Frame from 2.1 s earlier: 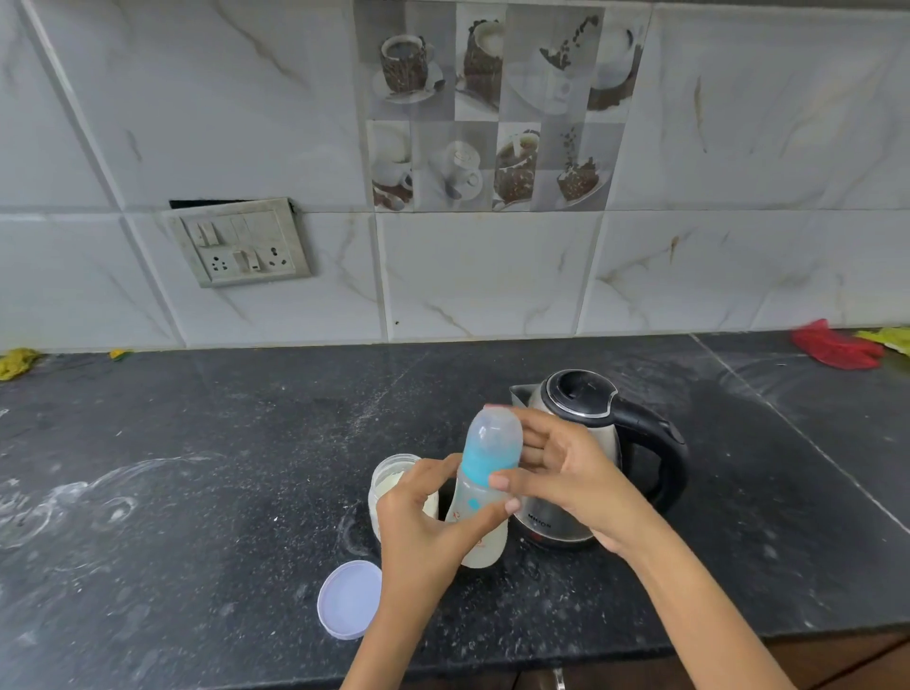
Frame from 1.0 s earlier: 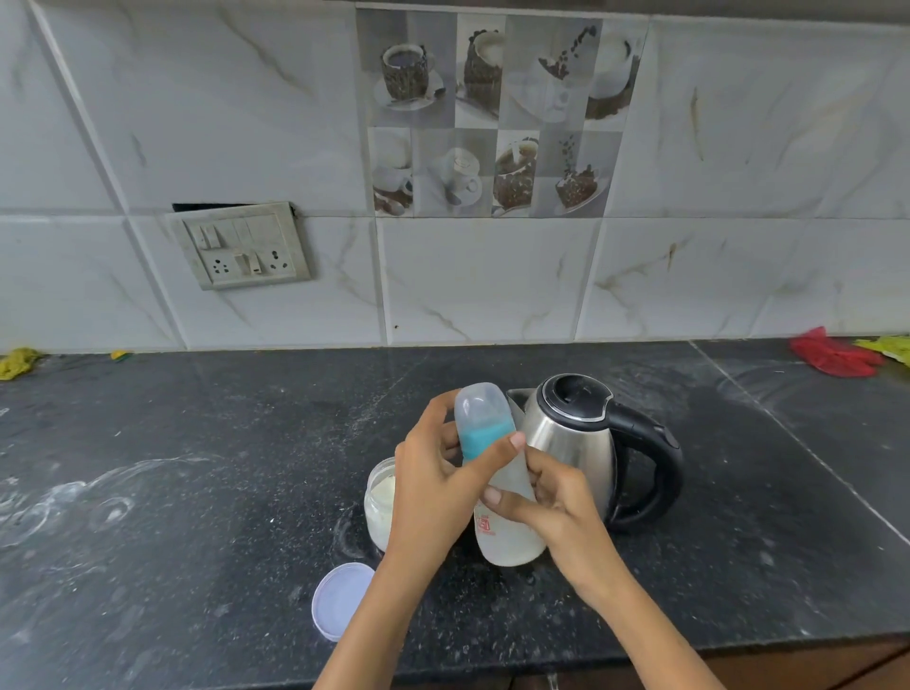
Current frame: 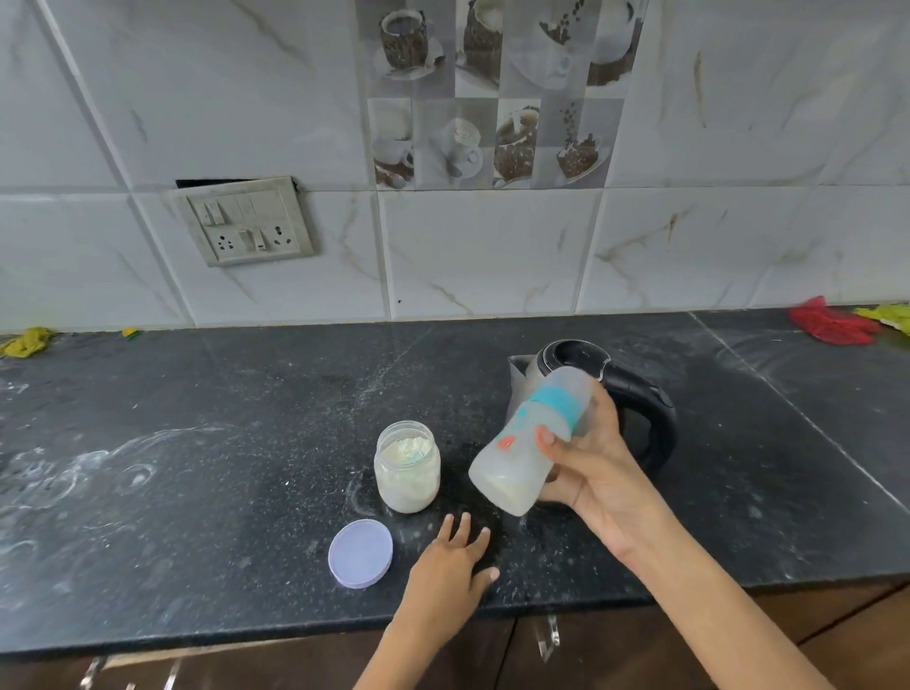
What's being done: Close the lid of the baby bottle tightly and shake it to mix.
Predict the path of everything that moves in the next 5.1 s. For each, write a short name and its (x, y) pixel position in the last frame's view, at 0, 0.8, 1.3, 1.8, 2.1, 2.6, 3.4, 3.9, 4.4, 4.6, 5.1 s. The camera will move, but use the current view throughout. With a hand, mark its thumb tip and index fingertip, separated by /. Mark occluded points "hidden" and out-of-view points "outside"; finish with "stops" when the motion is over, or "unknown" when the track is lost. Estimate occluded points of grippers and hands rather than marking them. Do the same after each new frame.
baby bottle with blue collar: (530, 441) (528, 468) (524, 502) (549, 506) (556, 511) (550, 501) (572, 470) (534, 521) (528, 527) (564, 474) (559, 478)
right hand: (546, 426)/(566, 362) (543, 458)/(551, 391) (542, 471)/(555, 407) (565, 489)/(577, 413) (573, 484)/(584, 417) (556, 486)/(580, 411) (565, 481)/(597, 404) (549, 507)/(566, 420) (537, 522)/(555, 436) (562, 479)/(582, 422) (563, 475)/(590, 415)

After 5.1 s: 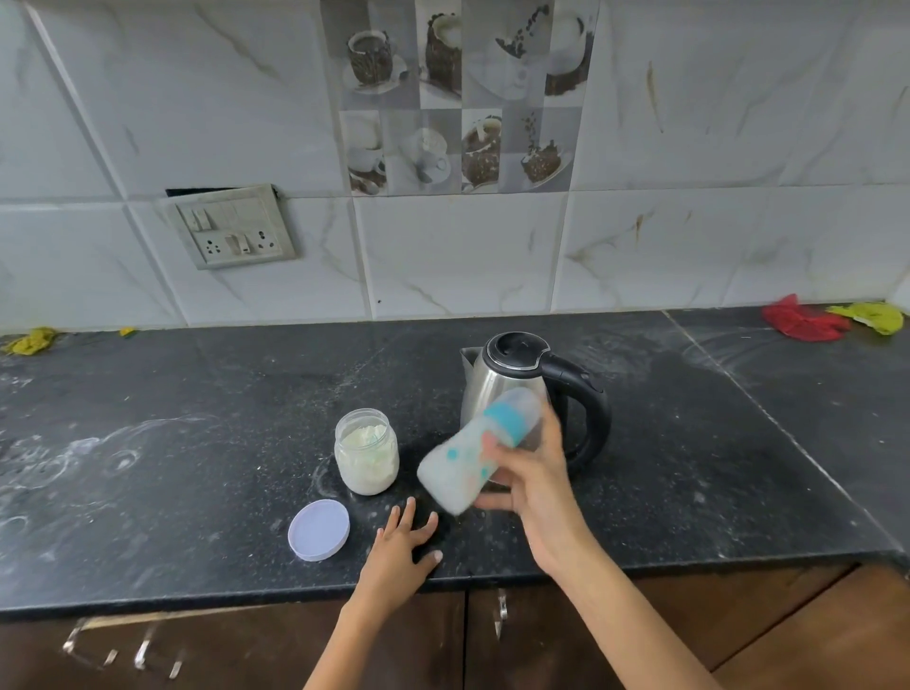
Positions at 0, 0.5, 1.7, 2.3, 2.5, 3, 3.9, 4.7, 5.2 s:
baby bottle with blue collar: (478, 451) (466, 473) (497, 435) (516, 478) (491, 506) (481, 465) (494, 445) (451, 509) (500, 447)
left hand: (436, 546)/(431, 506) (437, 545)/(431, 504) (437, 546)/(434, 507) (437, 546)/(436, 507) (438, 549)/(440, 510) (439, 546)/(435, 508) (439, 548)/(432, 505) (439, 544)/(409, 520) (438, 537)/(423, 503)
right hand: (479, 448)/(511, 396) (474, 456)/(500, 408) (496, 430)/(514, 395) (492, 454)/(481, 447) (486, 483)/(474, 473) (490, 450)/(517, 401) (496, 446)/(519, 398) (463, 497)/(480, 425) (494, 459)/(512, 408)

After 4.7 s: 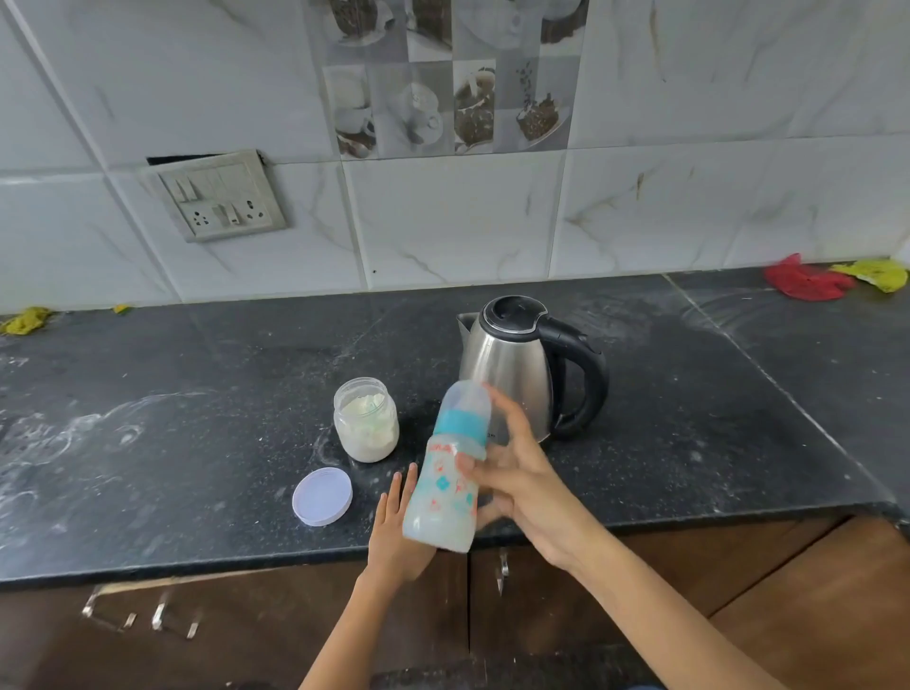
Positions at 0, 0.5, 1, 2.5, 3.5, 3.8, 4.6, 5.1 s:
baby bottle with blue collar: (449, 468) (497, 408) (477, 445) (465, 462) (485, 434) (481, 428) (479, 426) (507, 398)
left hand: (439, 505)/(410, 484) (439, 498)/(424, 467) (446, 504)/(426, 474) (438, 493)/(430, 490) (430, 501)/(430, 499) (431, 498)/(428, 496) (432, 493)/(428, 506) (435, 497)/(433, 504)
right hand: (460, 456)/(477, 387) (491, 419)/(509, 370) (481, 443)/(491, 396) (474, 448)/(508, 378) (494, 418)/(527, 365) (481, 427)/(511, 365) (489, 420)/(508, 366) (515, 399)/(513, 359)

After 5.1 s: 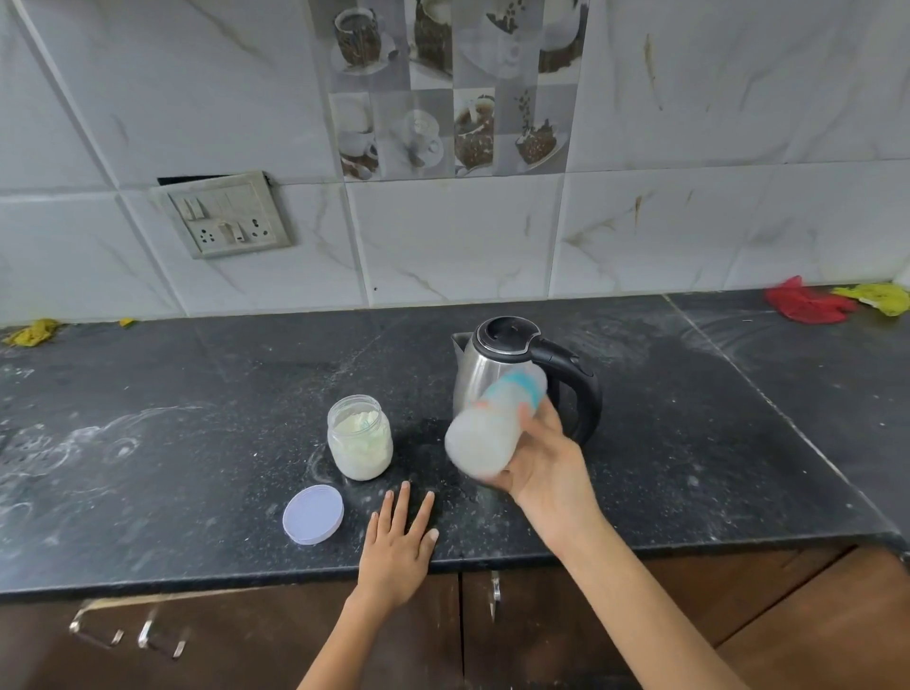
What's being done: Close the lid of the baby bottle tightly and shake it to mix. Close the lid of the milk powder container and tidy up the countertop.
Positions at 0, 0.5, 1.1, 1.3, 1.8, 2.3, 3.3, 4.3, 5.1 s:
baby bottle with blue collar: (495, 421) (448, 475) (440, 475) (475, 434) (505, 405) (513, 452) (452, 466) (479, 481) (482, 479)
left hand: (427, 519)/(426, 526) (442, 535)/(431, 522) (427, 527)/(423, 523) (433, 509)/(423, 489) (427, 532)/(426, 481) (428, 532)/(428, 484) (429, 521)/(424, 504) (435, 529)/(424, 484) (347, 525)/(310, 478)
right hand: (502, 422)/(503, 382) (458, 466)/(477, 394) (454, 465)/(470, 395) (489, 424)/(497, 372) (520, 393)/(478, 397) (509, 425)/(499, 414) (446, 474)/(504, 401) (467, 530)/(502, 477) (361, 496)/(370, 489)

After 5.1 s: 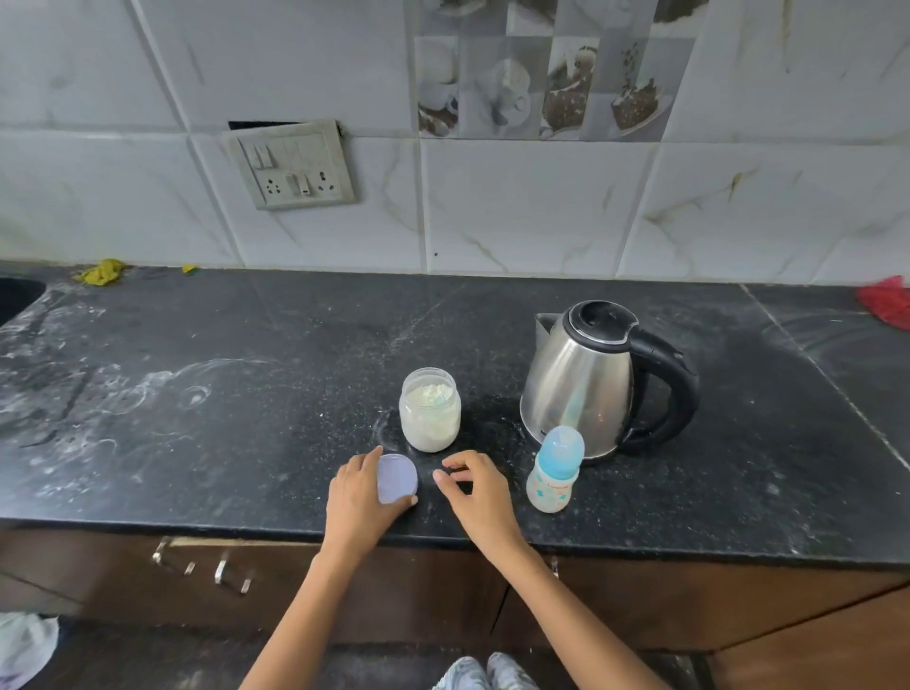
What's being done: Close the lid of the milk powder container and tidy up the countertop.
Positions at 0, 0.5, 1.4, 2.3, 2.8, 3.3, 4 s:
baby bottle with blue collar: (555, 471) (555, 471) (555, 471) (555, 471) (555, 471) (555, 471) (534, 457)
round lavender lid: (391, 479) (450, 413) (420, 396) (425, 391) (427, 391) (422, 392) (429, 397)
left hand: (417, 495)/(379, 444) (440, 444)/(385, 391) (450, 432)/(417, 394) (450, 429)/(414, 393) (446, 425)/(417, 395) (438, 427)/(415, 399) (448, 418)/(424, 382)
right hand: (436, 470)/(443, 463) (431, 414)/(454, 390) (423, 430)/(411, 377) (427, 391)/(450, 391) (418, 417)/(434, 369) (411, 415)/(434, 369) (532, 452)/(515, 418)

